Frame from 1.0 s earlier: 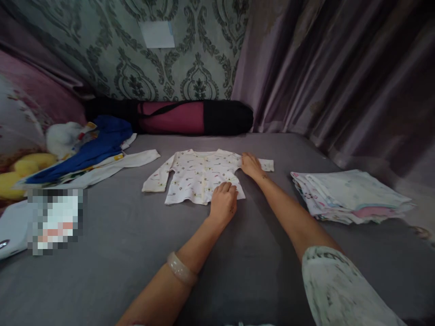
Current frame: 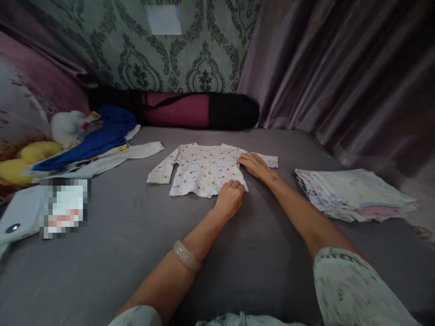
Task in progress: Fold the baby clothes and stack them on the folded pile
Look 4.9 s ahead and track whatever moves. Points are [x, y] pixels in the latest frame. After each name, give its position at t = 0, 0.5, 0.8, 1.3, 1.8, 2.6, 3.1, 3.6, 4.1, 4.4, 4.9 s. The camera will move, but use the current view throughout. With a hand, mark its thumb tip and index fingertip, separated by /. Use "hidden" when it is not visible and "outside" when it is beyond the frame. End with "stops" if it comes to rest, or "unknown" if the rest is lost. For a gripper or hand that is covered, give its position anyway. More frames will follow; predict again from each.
left hand: [242, 191]/[243, 193] [245, 195]/[244, 196] [222, 190]/[223, 191] [170, 179]/[169, 173] [165, 182]/[165, 180] [138, 146]/[137, 152] [144, 150]/[143, 151] [161, 172]/[156, 177] [176, 184]/[169, 187] [178, 185]/[172, 187] [176, 182]/[176, 169]
right hand: [242, 164]/[236, 164] [235, 165]/[228, 158] [220, 174]/[222, 163] [218, 163]/[221, 164] [214, 153]/[221, 147] [189, 152]/[191, 147] [182, 153]/[186, 146] [205, 160]/[201, 154] [246, 179]/[248, 184] [242, 184]/[244, 184] [242, 182]/[244, 177]

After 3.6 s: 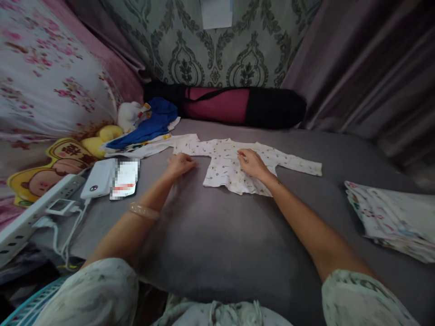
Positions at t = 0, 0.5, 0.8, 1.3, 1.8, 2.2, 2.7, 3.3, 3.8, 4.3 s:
left hand: [197, 163]/[192, 166] [209, 177]/[202, 178] [211, 178]/[206, 178] [210, 174]/[210, 162] [207, 177]/[209, 172] [221, 165]/[227, 161] [231, 171]/[226, 160] [251, 181]/[245, 169] [251, 178]/[245, 167] [252, 180]/[243, 166]
right hand: [240, 157]/[236, 151] [281, 184]/[282, 189] [276, 187]/[277, 189] [278, 186]/[279, 181] [278, 189]/[276, 184] [254, 174]/[253, 166] [245, 173]/[249, 163] [254, 172]/[261, 163] [251, 153]/[254, 149] [250, 149]/[256, 144]

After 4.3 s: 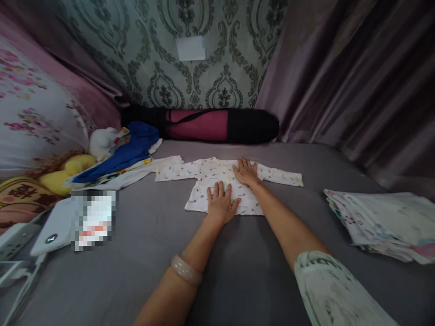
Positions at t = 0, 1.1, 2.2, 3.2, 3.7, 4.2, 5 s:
left hand: [240, 199]/[229, 185] [234, 193]/[216, 182] [233, 195]/[232, 187] [255, 173]/[256, 166] [262, 176]/[258, 164] [265, 182]/[259, 165] [223, 179]/[220, 169]
right hand: [235, 166]/[239, 160] [211, 167]/[210, 159] [292, 176]/[289, 172] [297, 172]/[295, 171] [299, 161]/[301, 162] [279, 150]/[278, 152] [251, 149]/[251, 151]

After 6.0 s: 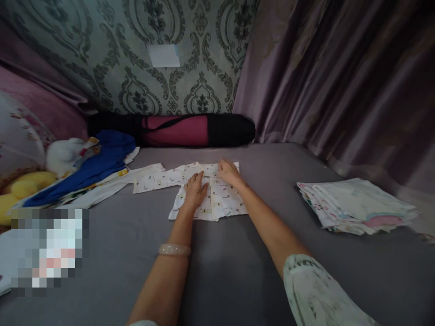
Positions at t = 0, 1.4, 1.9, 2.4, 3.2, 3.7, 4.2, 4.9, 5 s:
left hand: [206, 184]/[203, 172] [209, 184]/[209, 176] [205, 183]/[208, 176] [202, 184]/[205, 176] [209, 181]/[208, 171] [213, 186]/[211, 178] [195, 177]/[194, 171] [145, 186]/[136, 187] [145, 187]/[136, 188]
right hand: [219, 164]/[218, 161] [221, 169]/[222, 162] [213, 169]/[215, 163] [207, 173]/[208, 167] [217, 171]/[218, 164] [222, 167]/[224, 162] [224, 169]/[226, 164] [184, 174]/[182, 173] [184, 175]/[183, 172]

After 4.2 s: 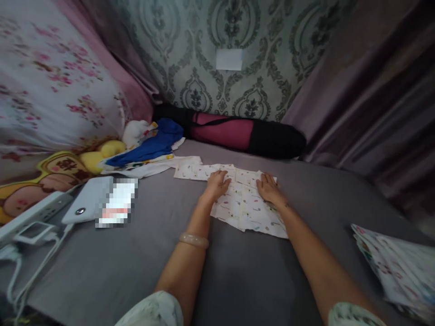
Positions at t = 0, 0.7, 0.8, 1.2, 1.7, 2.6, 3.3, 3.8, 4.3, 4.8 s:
left hand: [229, 180]/[229, 173] [184, 174]/[177, 173] [184, 175]/[176, 174] [189, 161]/[187, 162] [216, 157]/[213, 159] [222, 178]/[225, 166] [219, 178]/[222, 168] [229, 177]/[236, 169] [236, 176]/[231, 168] [241, 175]/[238, 167]
right hand: [258, 180]/[262, 175] [218, 173]/[217, 171] [218, 174]/[217, 171] [215, 179]/[215, 170] [232, 170]/[230, 166] [253, 174]/[247, 169] [259, 178]/[259, 179] [246, 176]/[243, 174] [237, 181]/[239, 173] [244, 177]/[244, 170]

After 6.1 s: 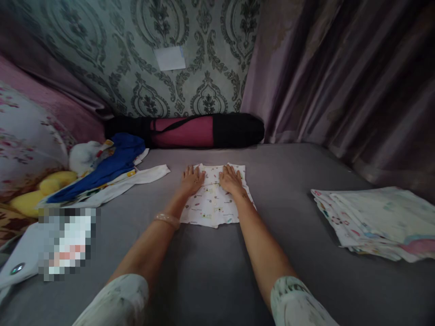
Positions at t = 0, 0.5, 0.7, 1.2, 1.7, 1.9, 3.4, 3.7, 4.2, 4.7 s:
white patterned long-sleeve baby shirt: [216, 194] [216, 194] [216, 193] [217, 194] [216, 194] [215, 194] [214, 199] [215, 198] [215, 187] [215, 175]
left hand: [203, 172]/[197, 167] [201, 174]/[194, 168] [202, 171]/[195, 166] [212, 177]/[210, 169] [195, 206]/[196, 193] [193, 208]/[194, 194] [174, 225]/[180, 227] [176, 224]/[183, 222] [181, 195]/[186, 192] [187, 169]/[190, 163]
right hand: [221, 172]/[225, 166] [234, 172]/[240, 167] [232, 169]/[237, 164] [215, 176]/[216, 169] [230, 197]/[228, 186] [233, 206]/[232, 192] [258, 222]/[246, 222] [254, 219]/[243, 217] [249, 197]/[239, 191] [244, 173]/[238, 166]

